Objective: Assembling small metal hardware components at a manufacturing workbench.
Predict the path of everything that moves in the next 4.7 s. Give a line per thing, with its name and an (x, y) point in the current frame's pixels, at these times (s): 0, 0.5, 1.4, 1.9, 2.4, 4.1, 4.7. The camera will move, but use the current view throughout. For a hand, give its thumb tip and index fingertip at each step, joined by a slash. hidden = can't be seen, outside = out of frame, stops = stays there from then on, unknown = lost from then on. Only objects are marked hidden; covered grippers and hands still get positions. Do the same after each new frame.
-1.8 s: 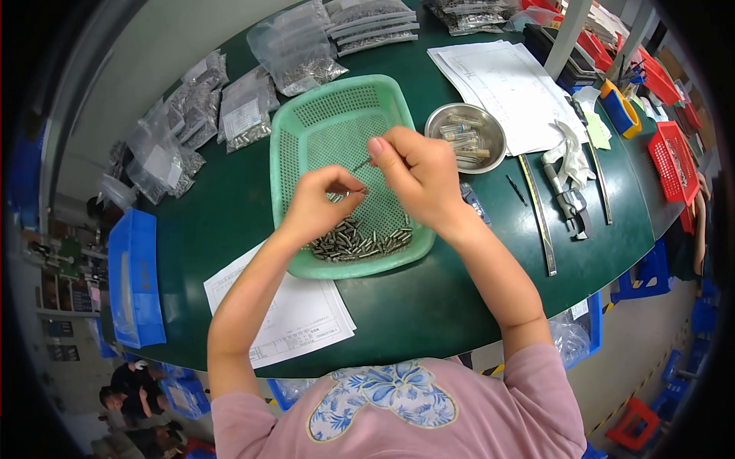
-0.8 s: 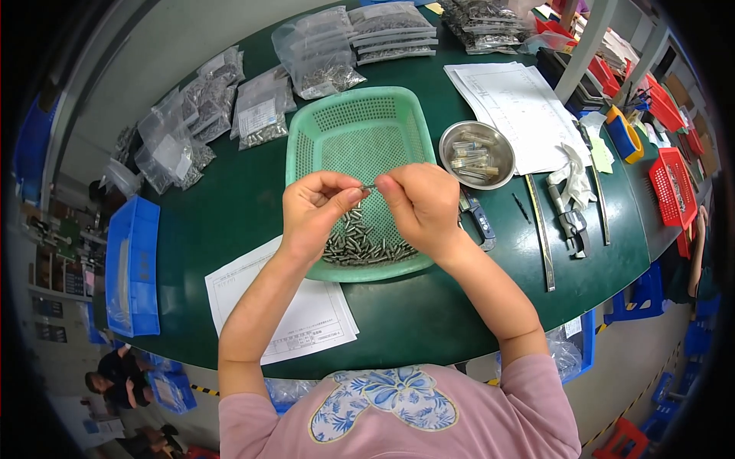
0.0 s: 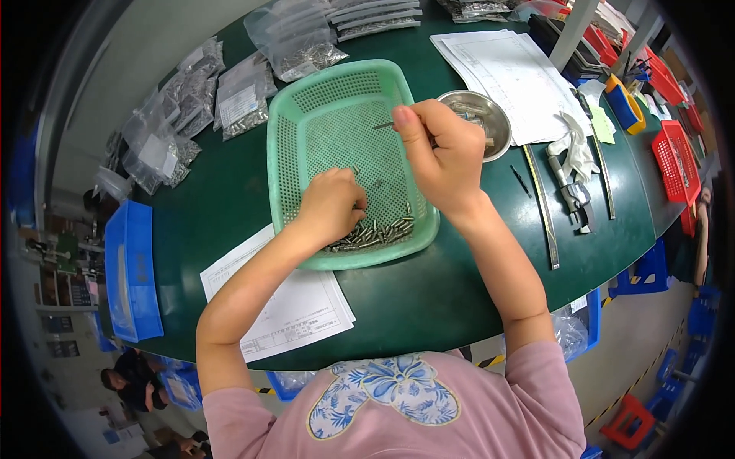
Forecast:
thin metal gauge pin: (385, 125) (356, 162) (348, 159) (381, 125) (361, 158) (356, 154) (351, 172)
left hand: (357, 213)/(357, 207) (333, 158)/(342, 155) (332, 159)/(337, 155) (370, 225)/(366, 219) (337, 168)/(347, 161) (345, 218)/(348, 211) (324, 176)/(333, 171)
right hand: (394, 111)/(406, 129) (363, 149)/(374, 161) (364, 145)/(376, 155) (393, 111)/(401, 127) (367, 139)/(377, 157) (365, 137)/(378, 153) (361, 156)/(364, 165)

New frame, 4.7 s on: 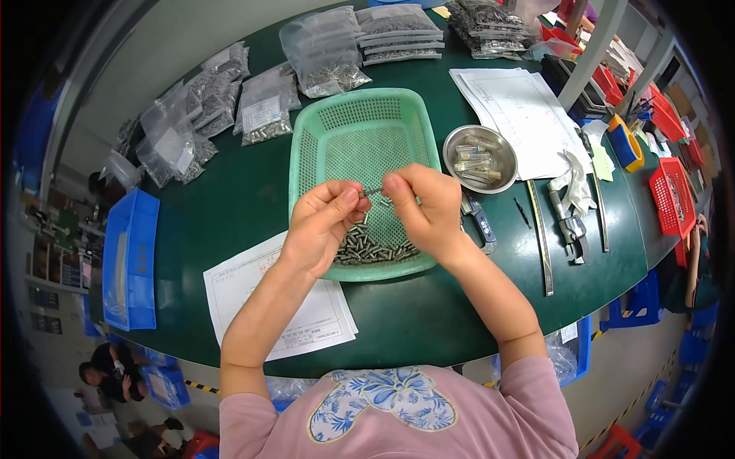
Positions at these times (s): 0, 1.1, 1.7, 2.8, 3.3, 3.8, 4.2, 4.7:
thin metal gauge pin: (374, 190) (395, 160) (376, 192) (375, 185) hidden hidden hidden hidden
left hand: (348, 191)/(356, 188) (351, 237)/(341, 235) (371, 207)/(365, 198) (357, 200)/(357, 191) (363, 229)/(363, 214) (184, 336)/(188, 325) (313, 388)/(324, 347) (321, 399)/(316, 324)
right hand: (386, 176)/(386, 185) (405, 149)/(415, 167) (379, 177)/(389, 188) (376, 180)/(390, 195) (490, 147)/(496, 149) (493, 135)/(495, 127) (302, 333)/(293, 313) (316, 408)/(306, 347)

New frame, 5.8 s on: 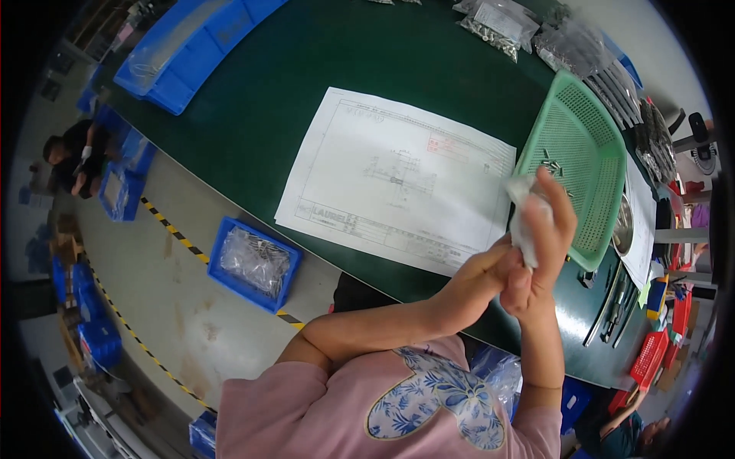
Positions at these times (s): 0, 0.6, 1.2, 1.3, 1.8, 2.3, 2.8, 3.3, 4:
green plastic basket: (574, 166) (574, 166) (574, 166) (574, 166) (567, 169) (554, 117) (556, 125) stops
white work glove: (524, 218) (435, 200) (661, 274) (646, 271) (642, 284) stops
digital micrometer: (594, 262) (594, 262) (594, 262) (594, 262) (594, 262) (594, 262) (594, 262) (580, 276) (579, 271)
left hand: (517, 261)/(533, 272) (435, 239)/(442, 250) (312, 200)/(289, 163) (306, 199)/(283, 159) (264, 175)/(247, 150) (270, 175)/(250, 148) (258, 174)/(241, 154) (307, 233)/(280, 176) (292, 222)/(265, 174)
right hand: (520, 262)/(531, 213) (476, 162)/(470, 186) (664, 274)/(674, 275) (632, 272)/(641, 271) (562, 238)/(530, 249) (544, 197)/(534, 191) (597, 245)/(584, 255) (582, 282)/(588, 281) (572, 285)/(577, 287)

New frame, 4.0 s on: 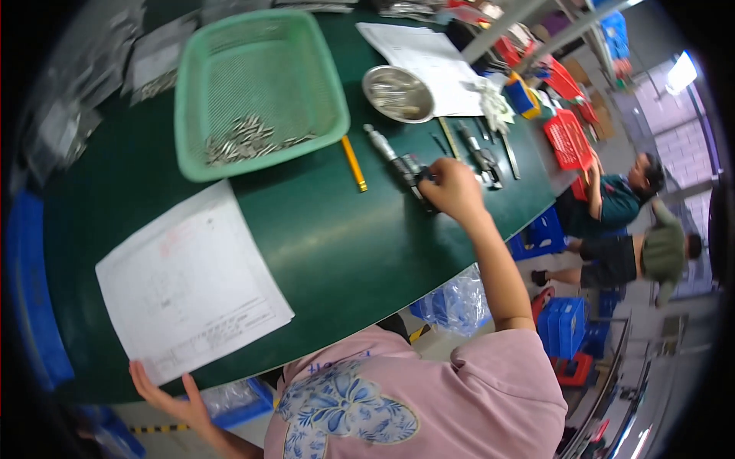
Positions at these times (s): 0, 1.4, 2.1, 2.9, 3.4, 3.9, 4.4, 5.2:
digital micrometer: (411, 174) (429, 172) stops
small clear plastic tube: hidden hidden (400, 182) (345, 202) (355, 163) (458, 67) (443, 81) (414, 109)
thin metal gauge pin: hidden hidden hidden hidden hidden (408, 51) (381, 95) (351, 108)
left hand: (180, 374)/(137, 363) (225, 214)/(223, 188) (397, 208)/(386, 216) (346, 226)/(339, 239) (341, 207)/(349, 215) (255, 126)/(254, 122) (320, 97)/(322, 100) (322, 118)/(329, 116)
right hand: (426, 183)/(434, 177) (419, 117)/(414, 108) (394, 189)/(382, 181) (364, 141)/(342, 161) (339, 164)/(328, 156) (430, 53)/(413, 50) (403, 69)/(386, 80) (372, 86)/(369, 97)

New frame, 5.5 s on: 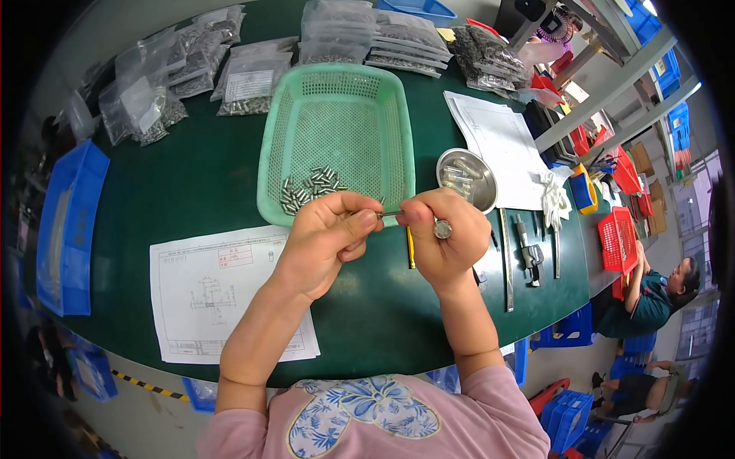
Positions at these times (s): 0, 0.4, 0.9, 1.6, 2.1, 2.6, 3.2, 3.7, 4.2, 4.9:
small clear plastic tube: (442, 229) (468, 194) (469, 182) (434, 182) (426, 198) (420, 192) (452, 169) (428, 180) (419, 191) (434, 172)
thin metal gauge pin: (392, 213) (414, 181) (424, 165) (392, 180) (387, 187) (378, 188) (409, 158) (384, 176) (379, 185) (393, 161)
small metal sleeve: hidden hidden hidden hidden hidden hidden hidden (359, 179) (360, 188) (325, 179)
left hand: (369, 213)/(377, 209) (347, 181)/(349, 175) (331, 184)/(329, 180) (366, 187)/(369, 186) (360, 187)/(366, 184) (351, 185)/(356, 184) (331, 191)/(323, 188) (355, 181)/(354, 175) (355, 190)/(353, 182) (330, 186)/(329, 176)
right hand: (395, 203)/(413, 208) (441, 168)/(437, 187) (442, 154)/(445, 171) (408, 164)/(411, 179) (399, 175)/(413, 188) (391, 173)/(404, 197) (429, 147)/(426, 166) (402, 164)/(405, 181) (393, 172)/(403, 185) (407, 161)/(409, 168)

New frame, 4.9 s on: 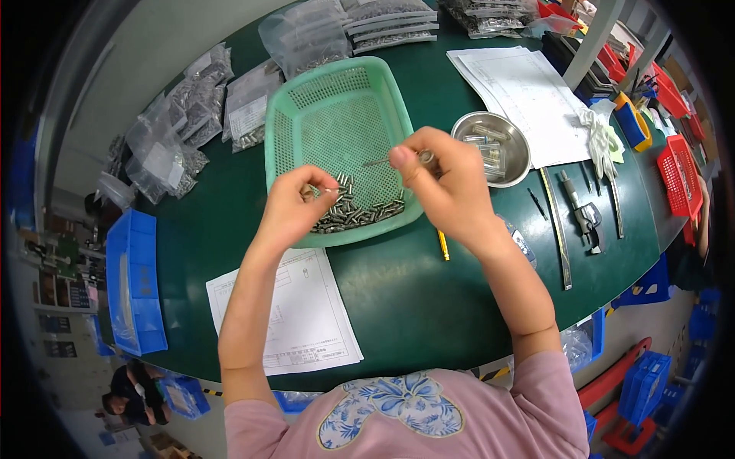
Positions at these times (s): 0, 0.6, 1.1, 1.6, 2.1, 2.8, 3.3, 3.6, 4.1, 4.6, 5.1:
small clear plastic tube: (427, 160) (420, 163) (413, 171) (399, 191) (404, 185) (432, 153) (416, 160) (405, 171) (396, 189) (395, 163) (387, 168)
thin metal gauge pin: (377, 162) (374, 164) (365, 178) (362, 183) (361, 185) (384, 147) (372, 159) (363, 175) (361, 187) (359, 175) hidden
left hand: (340, 196)/(337, 187) (376, 198)/(363, 199) (339, 182)/(346, 175) (343, 185)/(347, 177) (345, 186)/(347, 179) (355, 194)/(353, 191) (358, 176)/(353, 177) (341, 174)/(346, 172) (345, 187)/(344, 185) (339, 183)/(335, 179) (345, 191)/(341, 194)
right hand: (390, 157)/(400, 162) (392, 155)/(404, 160) (379, 169)/(391, 175) (374, 179)/(394, 187) (372, 175)/(396, 191) (399, 148)/(409, 150) (389, 155)/(401, 157) (378, 168)/(390, 171) (371, 181)/(386, 182) (368, 157)/(384, 189) (366, 164)/(382, 179)

